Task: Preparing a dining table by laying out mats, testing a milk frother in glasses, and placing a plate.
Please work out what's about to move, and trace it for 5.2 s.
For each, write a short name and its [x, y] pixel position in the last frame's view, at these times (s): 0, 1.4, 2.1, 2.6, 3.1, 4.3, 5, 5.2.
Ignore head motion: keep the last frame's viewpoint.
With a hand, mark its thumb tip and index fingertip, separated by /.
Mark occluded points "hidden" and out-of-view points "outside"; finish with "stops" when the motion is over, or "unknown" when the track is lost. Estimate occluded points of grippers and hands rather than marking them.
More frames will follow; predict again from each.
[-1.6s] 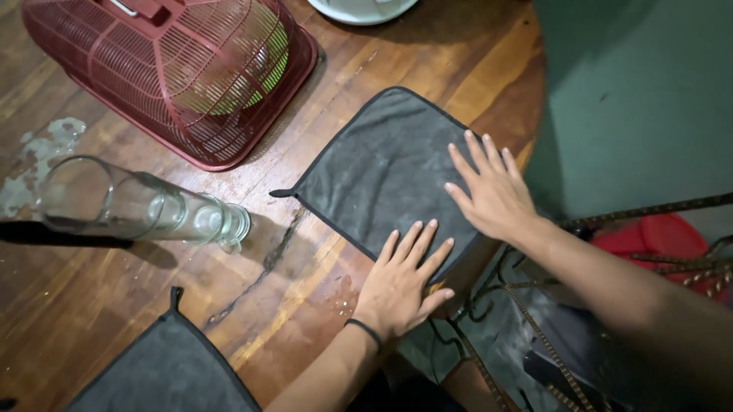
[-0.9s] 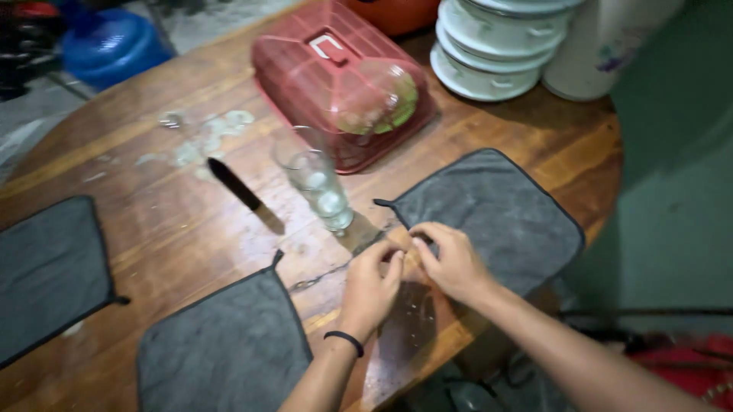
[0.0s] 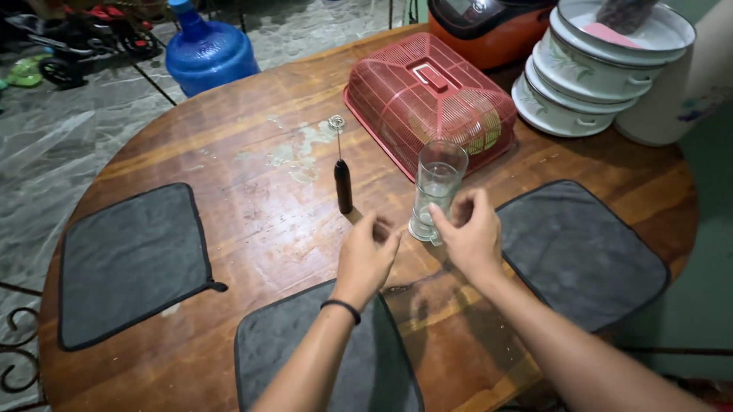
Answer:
clear drinking glass: [440, 174] [426, 148] [500, 171] [502, 192] [521, 139] [544, 144] stops
clear drinking glass: [433, 204] [414, 195] [422, 189] [423, 174] [423, 174] [423, 174] [423, 174] [429, 182]
small glass mug with handle: [426, 225] [412, 222] [416, 217] [416, 206] [416, 206] [416, 206] [416, 206] [419, 213]
left hand: [398, 232]/[386, 229] [436, 200]/[407, 175] [425, 219]/[391, 188] [438, 246]/[430, 260] [472, 209]/[467, 209] [464, 205]/[461, 205] [415, 222]/[389, 209] [434, 222]/[402, 187]
right hand: [434, 208]/[457, 210] [405, 173]/[419, 138] [479, 184]/[502, 165] [481, 210]/[502, 188] [499, 163]/[518, 141] [507, 164]/[542, 138] [438, 193]/[439, 158] [418, 196]/[437, 157]

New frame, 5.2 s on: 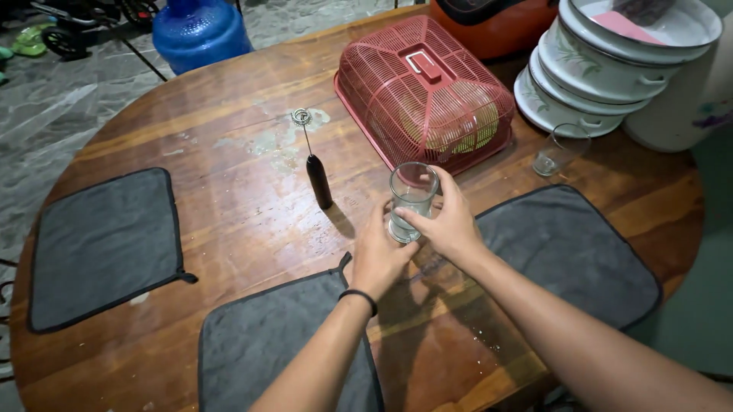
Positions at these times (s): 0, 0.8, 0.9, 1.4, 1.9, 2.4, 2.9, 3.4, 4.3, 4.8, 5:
clear drinking glass: [411, 196] [411, 193] [410, 192] [416, 179] [354, 205] [341, 219] [348, 224] [339, 231] stops
small glass mug with handle: [403, 227] [408, 225] [406, 225] [403, 218] [414, 221] [426, 223] [426, 223] [426, 223] [426, 239] [409, 295] [349, 331]
left hand: [417, 240]/[384, 197] [423, 224]/[403, 197] [423, 225]/[404, 196] [425, 237]/[391, 192] [332, 270]/[320, 257] [347, 318]/[300, 275] [347, 321]/[299, 279] [355, 317]/[331, 290] [427, 268]/[399, 234] [414, 337]/[387, 283] [349, 383]/[323, 324]
right hand: [399, 210]/[426, 165] [396, 209]/[413, 170] [396, 210]/[414, 170] [406, 199]/[429, 151] [347, 234]/[362, 175] [328, 242]/[344, 197] [330, 248]/[355, 200] [399, 243]/[406, 212] [433, 263]/[438, 217] [422, 336]/[416, 268] [357, 384]/[357, 300]

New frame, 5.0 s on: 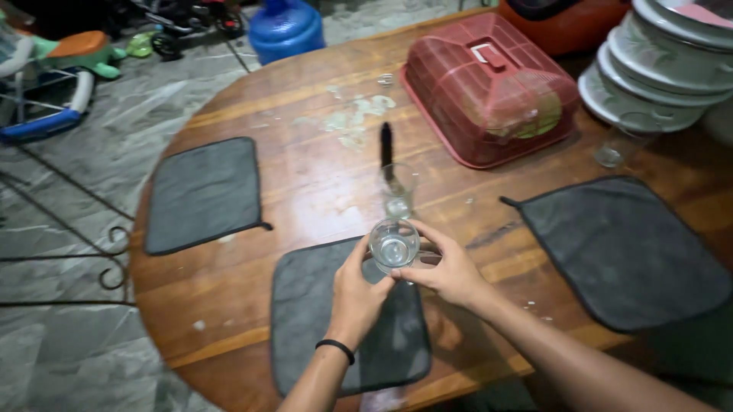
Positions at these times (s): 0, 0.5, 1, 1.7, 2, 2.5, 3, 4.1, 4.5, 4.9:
small glass mug with handle: [394, 245] [262, 269] [260, 225] [276, 193] [277, 191] [285, 190] stops
black handheld milk frother: [386, 140] [386, 140] [386, 140] [386, 140] [386, 140] [386, 140] [386, 140] [384, 121] [388, 121] [387, 96]
left hand: [392, 274]/[376, 232] [244, 299]/[224, 268] [247, 244]/[232, 226] [261, 204]/[252, 193] [261, 201]/[250, 188] [259, 202]/[251, 200] [321, 199]/[329, 209] [390, 133]/[379, 119] [391, 125]/[382, 116] [385, 103]/[378, 90]
right hand: [398, 276]/[402, 224] [247, 304]/[262, 251] [244, 246]/[254, 209] [260, 203]/[268, 174] [260, 200]/[269, 172] [276, 196]/[295, 174] [337, 193]/[336, 206] [393, 132]/[391, 113] [392, 127]/[388, 110] [385, 107]/[386, 87]

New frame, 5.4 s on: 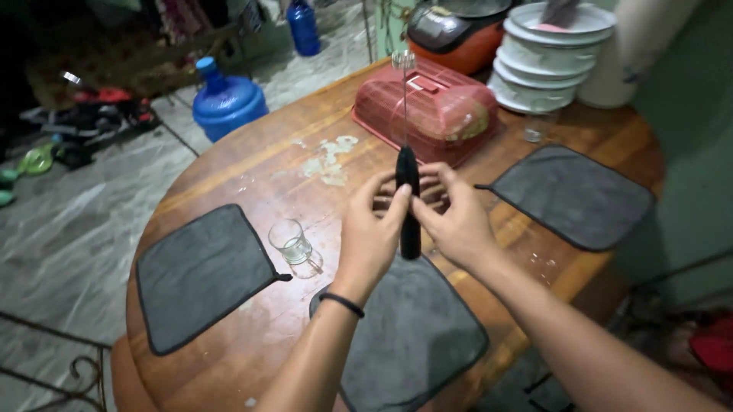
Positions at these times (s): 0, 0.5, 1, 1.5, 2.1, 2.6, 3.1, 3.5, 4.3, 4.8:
black handheld milk frother: [407, 177] [604, 344] hidden hidden hidden hidden hidden hidden hidden hidden
left hand: [408, 189]/[403, 174] [603, 349]/[599, 328] outside unknown
right hand: [410, 197]/[413, 178] [567, 357]/[596, 338] outside unknown

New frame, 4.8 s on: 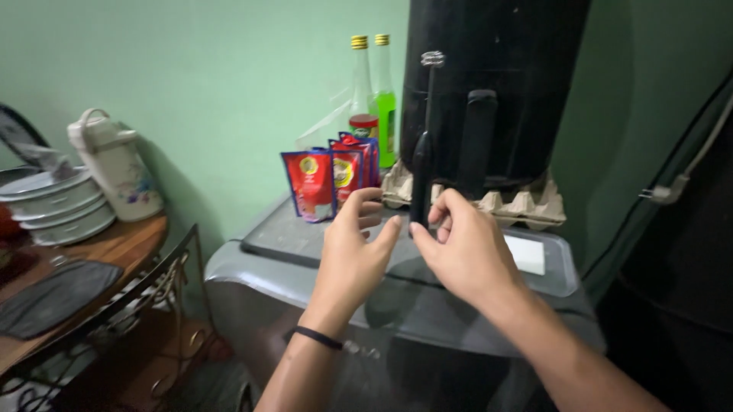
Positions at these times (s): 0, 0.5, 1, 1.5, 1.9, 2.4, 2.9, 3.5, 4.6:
left hand: [398, 219]/[377, 191] [230, 286]/[241, 272] outside unknown
right hand: [415, 232]/[440, 220] [240, 292]/[234, 296] outside unknown

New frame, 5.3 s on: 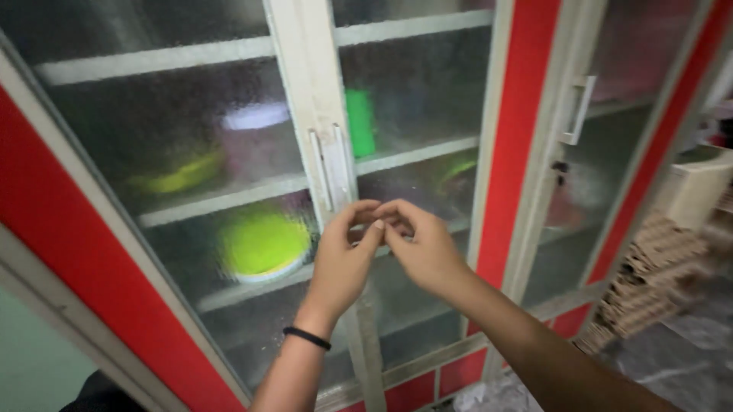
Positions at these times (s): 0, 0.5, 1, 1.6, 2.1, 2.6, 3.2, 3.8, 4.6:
frosted glass cabinet door with metal frame: [418, 172] [418, 172] [414, 163] [441, 182] [529, 238] [625, 275] [662, 271] outside outside
left hand: [380, 225]/[378, 207] [323, 188]/[313, 161] [326, 191]/[316, 164] [339, 194]/[323, 171] [487, 209]/[490, 201] [704, 345]/[699, 322] outside [612, 228]/[609, 213] [464, 135]/[465, 133]
right hand: [380, 227]/[373, 221] [338, 180]/[342, 161] [339, 163]/[337, 173] [391, 195]/[394, 216] [549, 302]/[581, 316] outside outside [639, 218]/[632, 208] [470, 131]/[469, 123]

